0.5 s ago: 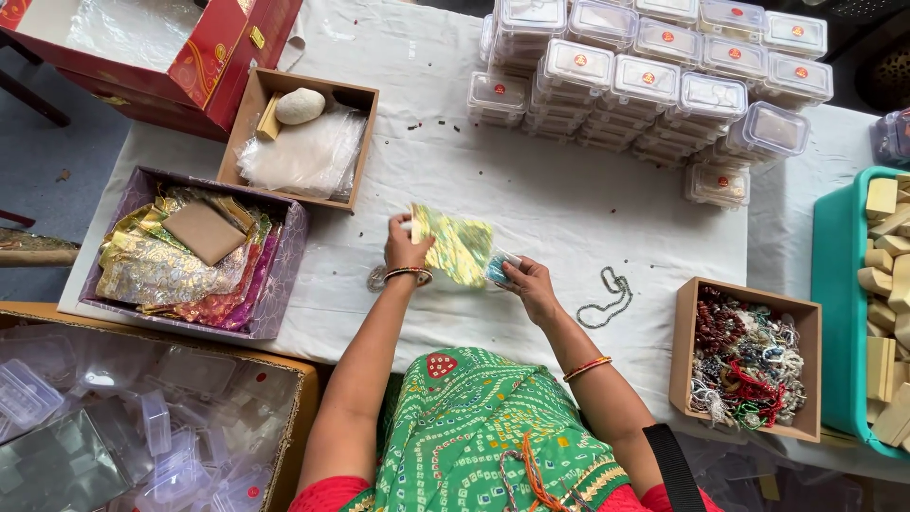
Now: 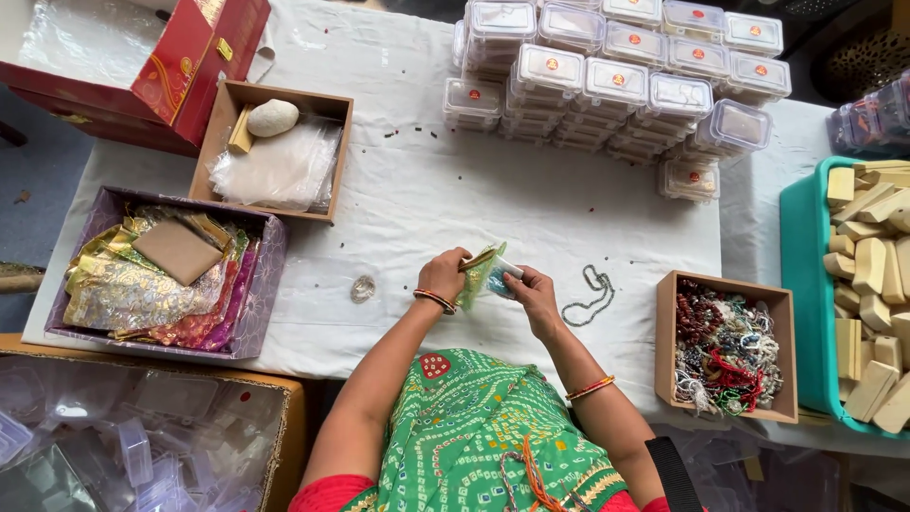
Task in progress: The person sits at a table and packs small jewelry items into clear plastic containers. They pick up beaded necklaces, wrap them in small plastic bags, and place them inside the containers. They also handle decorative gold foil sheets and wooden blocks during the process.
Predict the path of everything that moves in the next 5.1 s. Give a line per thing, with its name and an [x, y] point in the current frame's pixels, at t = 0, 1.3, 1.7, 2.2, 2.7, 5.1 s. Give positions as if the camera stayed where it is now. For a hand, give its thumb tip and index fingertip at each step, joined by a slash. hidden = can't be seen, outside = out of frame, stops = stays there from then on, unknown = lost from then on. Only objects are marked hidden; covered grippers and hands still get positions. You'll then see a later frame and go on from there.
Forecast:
green and gold foil pouch: [478, 276] [461, 305] [472, 310] [482, 253] [480, 280] [489, 236]
small clear packet with blue contents: [502, 280] [482, 295] hidden hidden hidden hidden
left hand: [462, 267]/[467, 256] [458, 273]/[472, 257] [461, 277]/[483, 258] [506, 294]/[522, 274] [473, 319]/[487, 287] [471, 279]/[481, 252]
right hand: [507, 275]/[501, 270] [493, 304]/[477, 296] [489, 285]/[479, 279] [491, 280]/[490, 274] [482, 307]/[474, 296] [486, 255]/[490, 236]

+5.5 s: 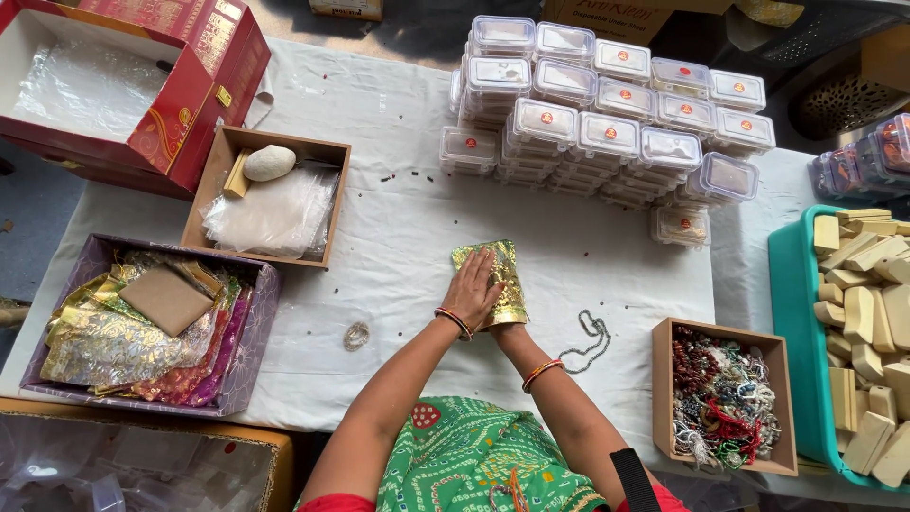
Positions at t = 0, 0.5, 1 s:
left hand: [502, 285]/[492, 252] [496, 291]/[485, 261] [499, 295]/[493, 270]
right hand: [464, 290]/[472, 258] [466, 303]/[474, 268] [473, 309]/[483, 275]

